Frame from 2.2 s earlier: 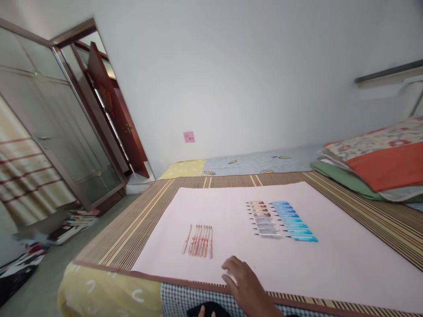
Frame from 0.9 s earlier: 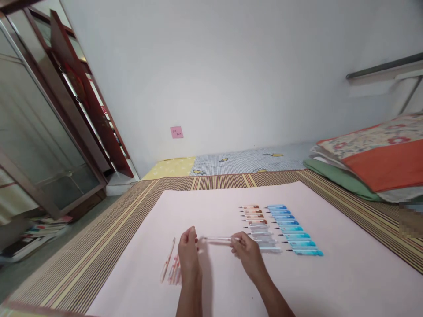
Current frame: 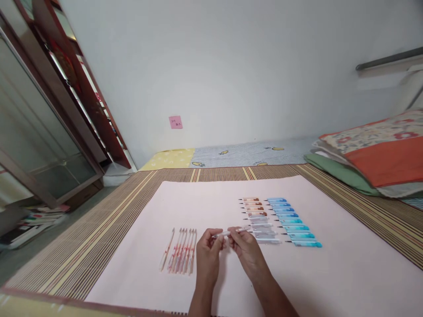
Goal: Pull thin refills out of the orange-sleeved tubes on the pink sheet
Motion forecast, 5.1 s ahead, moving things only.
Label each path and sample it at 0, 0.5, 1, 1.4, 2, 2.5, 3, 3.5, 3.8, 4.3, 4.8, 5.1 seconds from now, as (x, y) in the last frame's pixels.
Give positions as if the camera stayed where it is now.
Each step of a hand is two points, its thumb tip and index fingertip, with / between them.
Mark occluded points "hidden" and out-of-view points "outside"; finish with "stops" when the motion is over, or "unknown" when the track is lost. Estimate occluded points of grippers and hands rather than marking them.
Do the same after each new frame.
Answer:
orange-patterned pen tube: (237, 231) (237, 231) (238, 232) (237, 233) (239, 233) (239, 233) (243, 231) (227, 243) (220, 251) (231, 269) stops
thin white pen refill: hidden hidden hidden hidden hidden hidden (221, 232) (211, 229) (209, 227) (225, 235) (232, 229) (235, 225)
translucent pen tip section: (219, 235) (219, 235) (219, 236) (219, 236) (219, 237) (218, 236) (209, 237) (204, 233) (202, 234) (215, 236) (216, 233) (219, 232)
left hand: (224, 235)/(222, 232) (216, 230)/(221, 235) (220, 233)/(220, 235) (218, 233)/(220, 233) (217, 232)/(220, 241) (216, 231)/(219, 242) (209, 230)/(211, 240) (202, 233)/(206, 233) (199, 228)/(204, 235) (214, 232)/(218, 240) (214, 232)/(215, 236) (214, 232)/(218, 232)
right hand: (231, 228)/(229, 232) (229, 228)/(229, 233) (229, 229)/(228, 234) (229, 229)/(228, 234) (227, 232)/(226, 233) (225, 234)/(225, 233) (238, 226)/(231, 229) (218, 240)/(222, 243) (208, 252)/(218, 251) (228, 231)/(226, 230) (244, 222)/(243, 226) (245, 223)/(244, 228)

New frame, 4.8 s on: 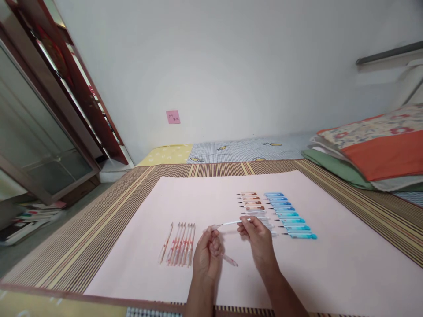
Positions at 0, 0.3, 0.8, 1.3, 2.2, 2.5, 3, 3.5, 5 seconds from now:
orange-patterned pen tube: (229, 260) (229, 260) (230, 256) (229, 255) (228, 251) stops
thin white pen refill: (229, 223) (233, 219) (222, 235) (221, 232) (222, 231) (223, 231) (224, 232) (223, 232) (223, 195)
translucent pen tip section: (214, 227) (216, 226) (220, 227) (221, 211) (221, 193) stops
left hand: (212, 226)/(213, 230) (212, 226)/(216, 226) (218, 227)/(219, 227) (218, 225)/(221, 230) (219, 223)/(221, 223) stops
right hand: (242, 216)/(241, 220) (243, 217)/(241, 221) (228, 229)/(226, 224) (222, 223)/(221, 230) (227, 192)/(226, 194) (228, 192)/(226, 194) (228, 193)/(227, 195) (230, 192)/(227, 192) (230, 195)/(227, 197)

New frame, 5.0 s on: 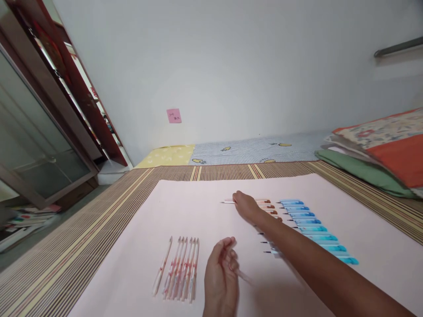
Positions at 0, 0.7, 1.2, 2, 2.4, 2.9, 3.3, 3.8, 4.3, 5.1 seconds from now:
orange-patterned pen tube: (244, 277) (247, 282) (249, 284) (248, 284) (248, 283) (247, 282) (247, 281) (236, 269) (227, 259) (234, 204)
left hand: (226, 240)/(228, 241) (229, 241)/(232, 242) (228, 242)/(232, 243) (228, 243)/(233, 243) (229, 243)/(233, 244) (227, 242)/(231, 243) (226, 242)/(230, 242) (212, 238)/(215, 236) (200, 235)/(206, 231) (208, 238)/(211, 235)
right hand: (238, 202)/(235, 204) (243, 195)/(239, 195) (245, 199)/(239, 198) (239, 200)/(236, 198) (235, 200)/(234, 202) (234, 200)/(234, 203) (236, 198)/(234, 199) (234, 244)/(230, 246) (229, 264)/(231, 265) (240, 204)/(237, 205)

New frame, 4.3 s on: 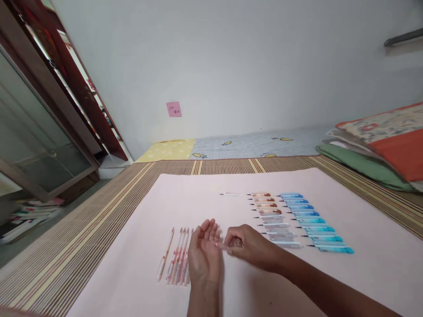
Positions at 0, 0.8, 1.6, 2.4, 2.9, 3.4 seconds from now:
orange-patterned pen tube: (226, 248) (233, 197) (233, 197) (232, 196) (235, 197) hidden
left hand: (200, 226)/(206, 223) (208, 229)/(211, 226) (209, 230)/(213, 227) (210, 231)/(214, 228) stops
right hand: (228, 253)/(229, 254) (240, 197)/(236, 198) (238, 195)/(235, 194) (233, 196)/(231, 193) (244, 194)/(237, 189) unknown

